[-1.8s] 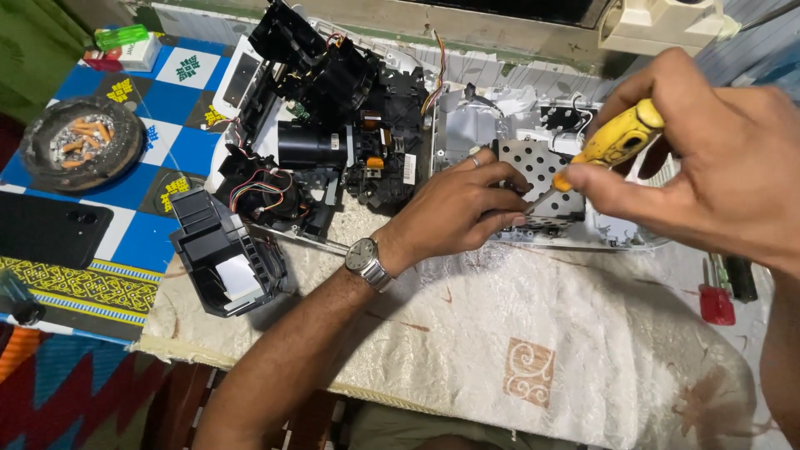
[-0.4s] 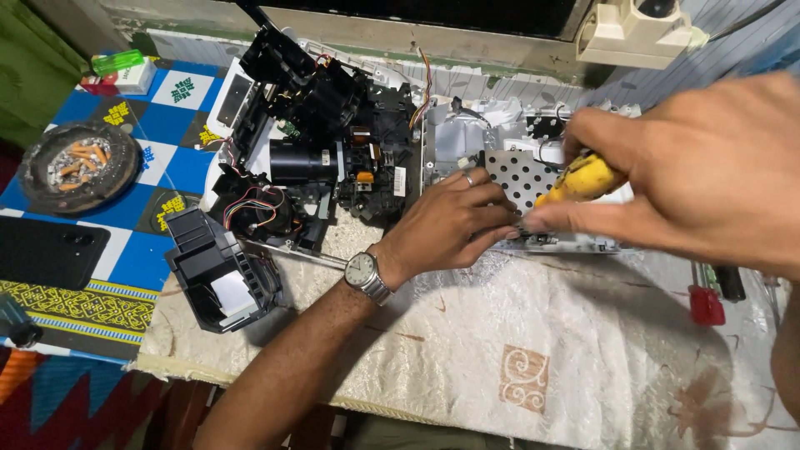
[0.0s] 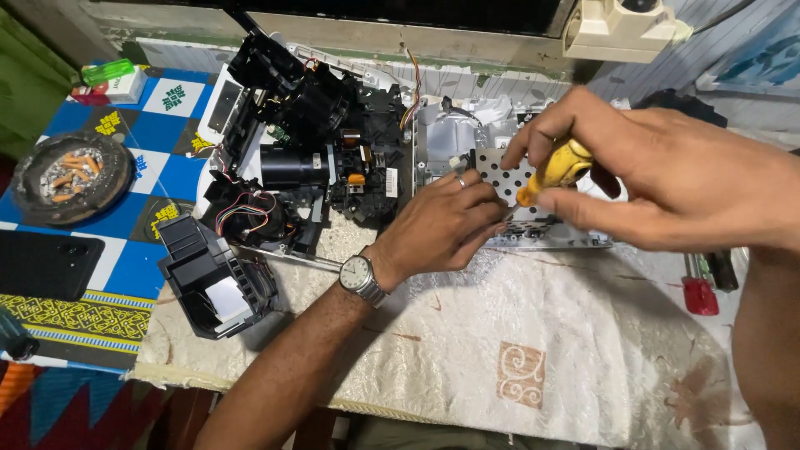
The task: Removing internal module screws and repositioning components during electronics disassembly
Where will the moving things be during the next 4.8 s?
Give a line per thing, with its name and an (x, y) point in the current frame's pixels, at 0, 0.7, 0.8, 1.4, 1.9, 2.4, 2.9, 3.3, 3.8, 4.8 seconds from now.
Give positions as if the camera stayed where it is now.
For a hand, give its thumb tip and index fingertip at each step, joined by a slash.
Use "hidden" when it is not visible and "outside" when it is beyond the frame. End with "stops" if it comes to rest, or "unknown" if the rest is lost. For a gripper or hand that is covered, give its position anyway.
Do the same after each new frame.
yellow-handled screwdriver: (552, 172) (543, 175) (544, 165) (553, 157) (553, 161) outside outside outside outside (784, 89)
left hand: (505, 229)/(500, 217) (517, 229)/(498, 215) (513, 229)/(495, 216) (511, 227)/(497, 213) (510, 229)/(505, 203) (518, 231)/(508, 214) (494, 233)/(511, 206) (509, 228)/(514, 208) (508, 227)/(513, 208) (515, 203)/(522, 164)
right hand: (542, 200)/(545, 141) (526, 221)/(549, 138) (536, 197)/(544, 140) (522, 201)/(526, 170) (509, 194)/(540, 161) outside outside (799, 113)/outside (794, 113)/outside (711, 71)/(746, 68)

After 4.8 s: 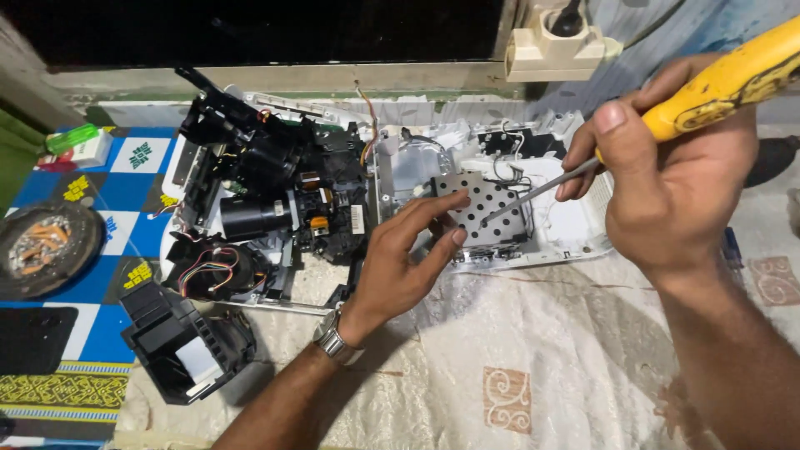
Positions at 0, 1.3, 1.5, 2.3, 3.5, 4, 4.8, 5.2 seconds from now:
yellow-handled screwdriver: (675, 115) (592, 204) (575, 206) (631, 239) (655, 164) (580, 138) (508, 399) (569, 377)
white projector casing with perforated metal module: (488, 200) (488, 200) (488, 200) (493, 199) (512, 247) (490, 248) (488, 258) (502, 251)
left hand: (462, 235)/(465, 196) (423, 198)/(418, 211) (448, 204)/(441, 209) (430, 125)/(442, 117) (411, 210)/(409, 216) (389, 275)/(401, 271) (497, 132)/(493, 138) (477, 117)/(470, 130)
right hand: (608, 103)/(640, 97) (559, 222)/(587, 220) (561, 227)/(577, 213) (607, 243)/(644, 241) (639, 187)/(653, 214) (569, 164)/(582, 164) (551, 375)/(518, 363) (571, 389)/(581, 349)

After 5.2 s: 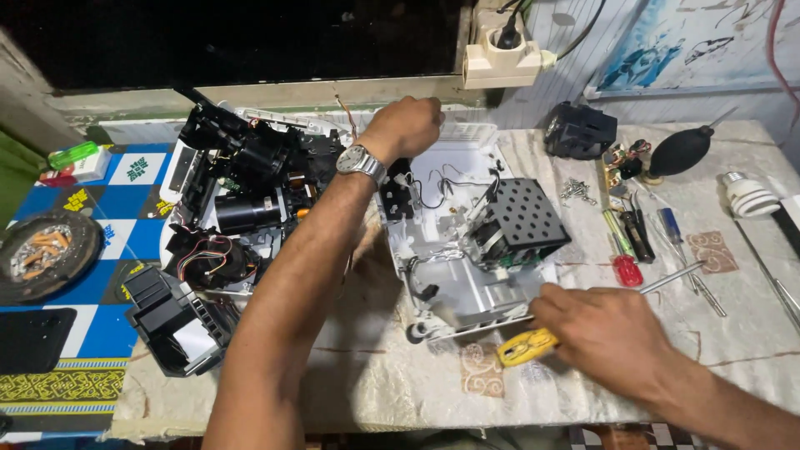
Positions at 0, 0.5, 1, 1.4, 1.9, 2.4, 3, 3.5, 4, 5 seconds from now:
yellow-handled screwdriver: (538, 342) (598, 261) (593, 221) (587, 217) (731, 145) (661, 59) (645, 69) (646, 63) (688, 50) (599, 94)
white projector casing with perforated metal module: (470, 233) (474, 216) (475, 212) (468, 208) stops
left hand: (439, 116)/(435, 129) (384, 153)/(393, 164) (374, 199)/(377, 191) (372, 215)/(376, 206) (470, 181)/(472, 182) (479, 168)/(489, 156) (471, 160)/(476, 145) (482, 162)/(488, 147) (511, 224)/(499, 234) (489, 241)/(506, 200)
right hand: (540, 354)/(545, 316) (618, 233)/(588, 230) (594, 182)/(574, 188) (585, 174)/(559, 179) (673, 154)/(695, 150) (617, 63)/(602, 81) (613, 70)/(600, 83) (608, 67)/(595, 75) (654, 46)/(641, 65) (555, 102)/(554, 125)

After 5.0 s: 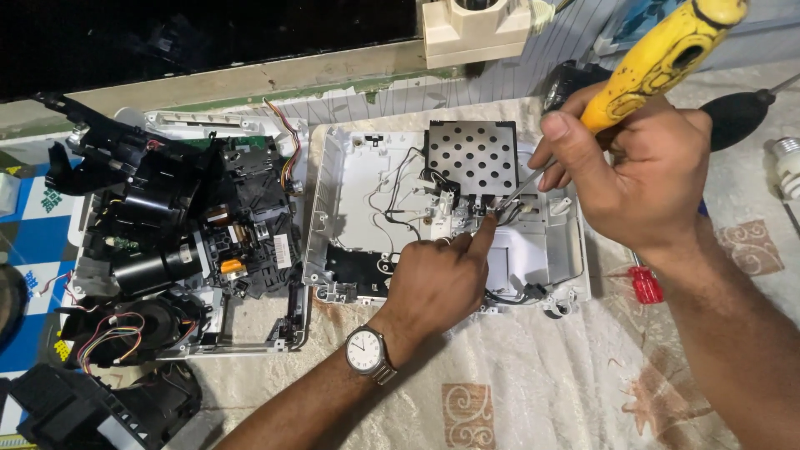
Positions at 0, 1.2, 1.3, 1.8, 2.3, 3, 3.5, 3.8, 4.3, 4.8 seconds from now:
yellow-handled screwdriver: (619, 98) (624, 97) (614, 98) (594, 105) (589, 108) (572, 116) (567, 116) (563, 114) (542, 129) (547, 131)
right hand: (549, 113)/(549, 140) (553, 111)/(547, 137) (549, 113)/(550, 127) (529, 125)/(537, 135) (523, 132)/(528, 138) (515, 146)/(521, 147) (511, 146)/(517, 149) (507, 145)/(514, 147) (508, 189)/(498, 165) (495, 193)/(520, 174)

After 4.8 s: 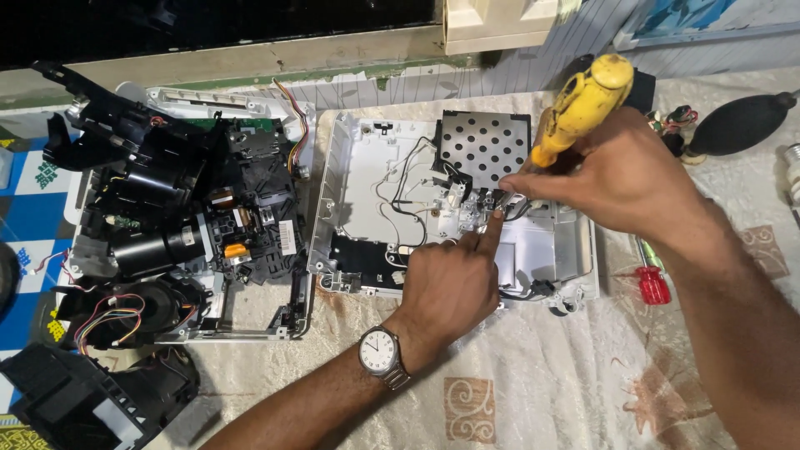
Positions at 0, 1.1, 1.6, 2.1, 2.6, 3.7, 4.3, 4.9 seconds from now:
left hand: (488, 266)/(497, 208) (473, 238)/(477, 192) (456, 220)/(462, 218) (463, 211)/(460, 222) (474, 225)/(465, 225) (447, 214)/(485, 178) (441, 211)/(485, 183) (435, 212)/(487, 185)
right hand: (509, 187)/(534, 168) (511, 194)/(526, 183) (511, 192)/(521, 180) (509, 194)/(526, 182) (511, 197)/(523, 183) (528, 156)/(644, 11) (552, 150)/(588, 55) (579, 139)/(631, 90)

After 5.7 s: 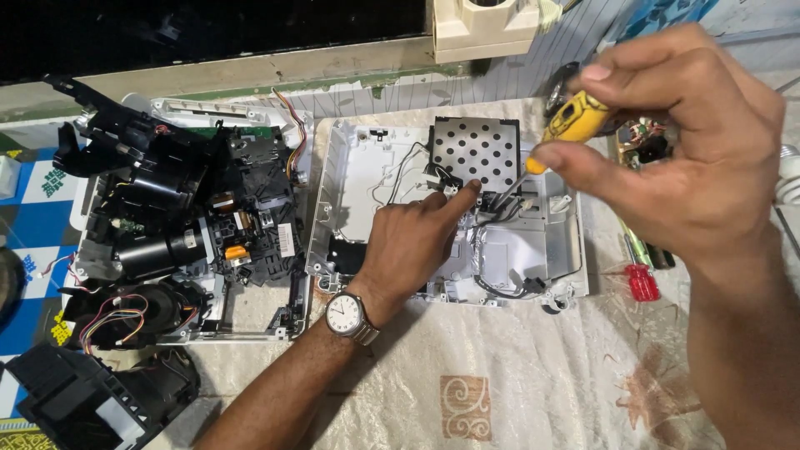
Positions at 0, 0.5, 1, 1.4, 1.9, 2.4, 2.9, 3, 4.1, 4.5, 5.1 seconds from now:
yellow-handled screwdriver: (562, 131) (550, 134) (555, 133) (566, 112) (554, 109) (551, 118) outside (773, 49) (782, 45) (728, 81) (700, 89)
left hand: (434, 212)/(475, 189) (435, 214)/(476, 187) (435, 214)/(477, 184) (436, 216)/(477, 186) (437, 216)/(476, 186) (443, 219)/(477, 185) (455, 221)/(477, 187) (456, 223)/(474, 183) (485, 232)/(497, 207) (512, 249)/(512, 202) (498, 233)/(501, 222)
right hand: (536, 158)/(602, 88) (532, 158)/(585, 87) (541, 156)/(598, 83) (530, 145)/(618, 60) (522, 139)/(598, 62) (516, 140)/(545, 63) (772, 42)/outside (726, 55)/(784, 1) (730, 46)/outside (718, 68)/(775, 12) (685, 79)/(738, 23)

